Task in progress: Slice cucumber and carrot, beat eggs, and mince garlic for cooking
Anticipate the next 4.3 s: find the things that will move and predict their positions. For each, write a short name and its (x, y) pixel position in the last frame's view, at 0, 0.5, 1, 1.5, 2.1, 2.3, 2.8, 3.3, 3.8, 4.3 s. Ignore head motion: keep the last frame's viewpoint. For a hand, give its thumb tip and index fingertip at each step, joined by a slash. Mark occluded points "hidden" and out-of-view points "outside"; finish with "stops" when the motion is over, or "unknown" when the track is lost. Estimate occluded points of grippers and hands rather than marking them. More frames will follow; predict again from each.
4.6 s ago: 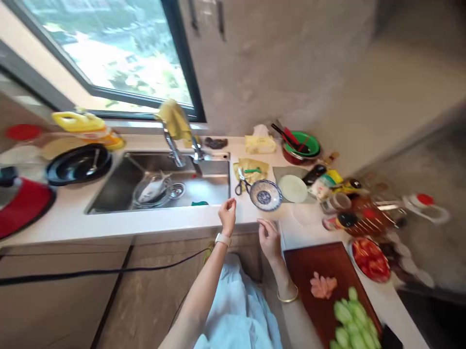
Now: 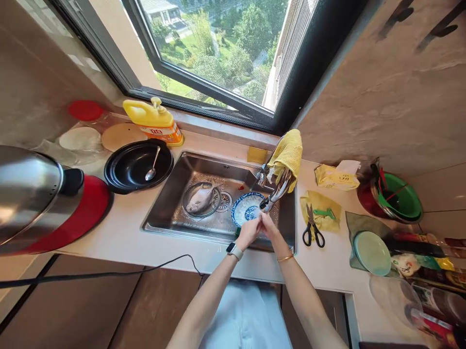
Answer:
blue and white patterned bowl: (248, 209) (253, 211) (280, 214) (296, 226) (324, 249) (352, 281) (405, 348) outside outside outside
left hand: (260, 224)/(262, 222) (259, 216)/(264, 218) (274, 186)/(273, 187) unknown

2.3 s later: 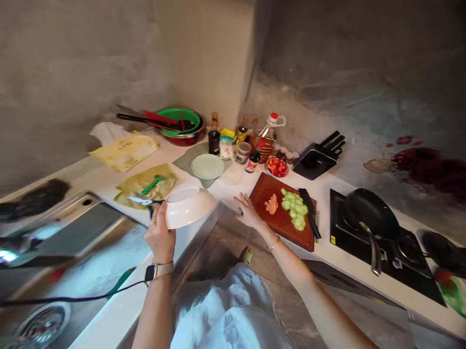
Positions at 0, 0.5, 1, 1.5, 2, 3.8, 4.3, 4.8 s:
blue and white patterned bowl: (188, 207) (245, 192) (260, 182) (262, 179) (263, 181) hidden (261, 195) (261, 196)
left hand: (169, 220)/(165, 203) (236, 201)/(233, 187) (251, 185)/(250, 181) (256, 184)/(252, 175) (255, 187)/(252, 174) unknown
right hand: (235, 215)/(234, 197) (275, 208)/(278, 197) unknown

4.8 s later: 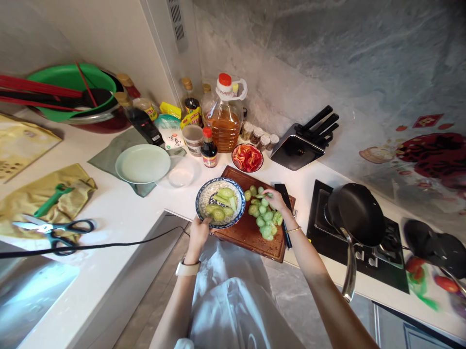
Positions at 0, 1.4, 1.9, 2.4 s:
blue and white patterned bowl: (220, 203) (216, 202) (223, 203) (229, 204)
right hand: (264, 196)/(261, 195) (250, 198)/(252, 194) (264, 196)/(272, 188) (260, 223)/(272, 208)

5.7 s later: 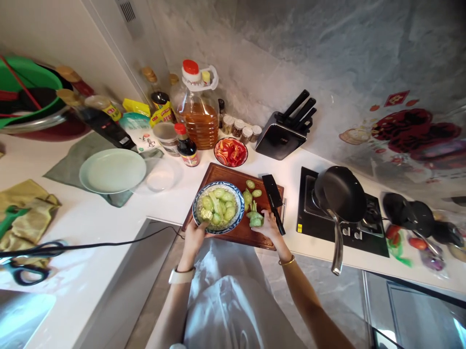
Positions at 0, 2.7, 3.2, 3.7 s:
blue and white patterned bowl: (218, 207) (215, 208) (211, 211) (207, 211)
cucumber slices: (218, 207) (215, 208) (211, 211) (207, 211)
left hand: (207, 221)/(207, 217) (205, 223)/(205, 217) (200, 226)/(201, 222) (197, 227)/(198, 226)
right hand: (252, 229)/(260, 213) (244, 193)/(244, 186) (248, 183)/(250, 181) (242, 198)/(243, 191)

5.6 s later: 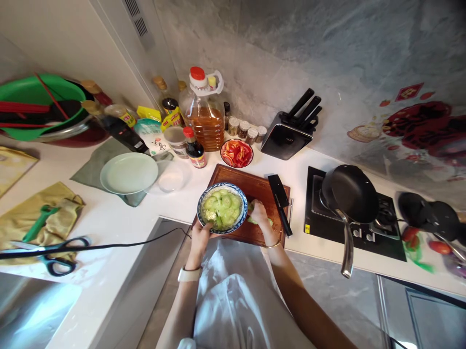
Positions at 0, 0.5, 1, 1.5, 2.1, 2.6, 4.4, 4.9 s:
blue and white patterned bowl: (222, 208) (229, 209) (224, 208) (219, 207) (223, 208) (215, 208) (266, 166) (272, 163)
black cleaver: (279, 197) (279, 197) (279, 197) (279, 197) (279, 197) (279, 197) (291, 200) (274, 207)
cucumber slices: (222, 208) (228, 210) (224, 208) (220, 207) (222, 208) (214, 208) (269, 164) (275, 159)
right hand: (248, 209)/(248, 202) (239, 202)/(241, 192) (266, 226)/(265, 220) (252, 224)/(251, 216) (247, 196)/(250, 193) (248, 201)/(250, 200) (290, 227)/(292, 228) (282, 237)/(284, 236)

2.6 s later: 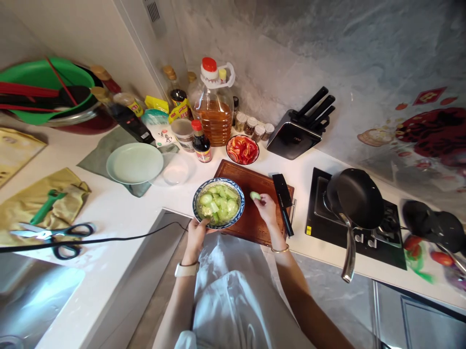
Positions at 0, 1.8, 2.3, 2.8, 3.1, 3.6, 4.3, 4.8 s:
blue and white patterned bowl: (218, 204) (272, 164) (278, 162) stops
black cleaver: (282, 197) (291, 203) (273, 211) (259, 217) (249, 222) (235, 215) (277, 172) (282, 170)
cucumber slices: (218, 204) (276, 162) (283, 158) (281, 163) stops
pinkish-orange carrot slices: hidden (240, 202) (240, 202) (240, 202) (239, 203) (237, 203) (277, 158) (272, 159)
left hand: (210, 218)/(211, 216) (265, 165)/(265, 165) (246, 179)/(244, 179) (242, 179)/(247, 181) (240, 196)/(245, 194) (242, 203)/(241, 193) (279, 157)/(279, 153) (277, 156)/(279, 153)
right hand: (252, 198)/(254, 198) (291, 227)/(293, 229) (283, 236)/(285, 236) unknown

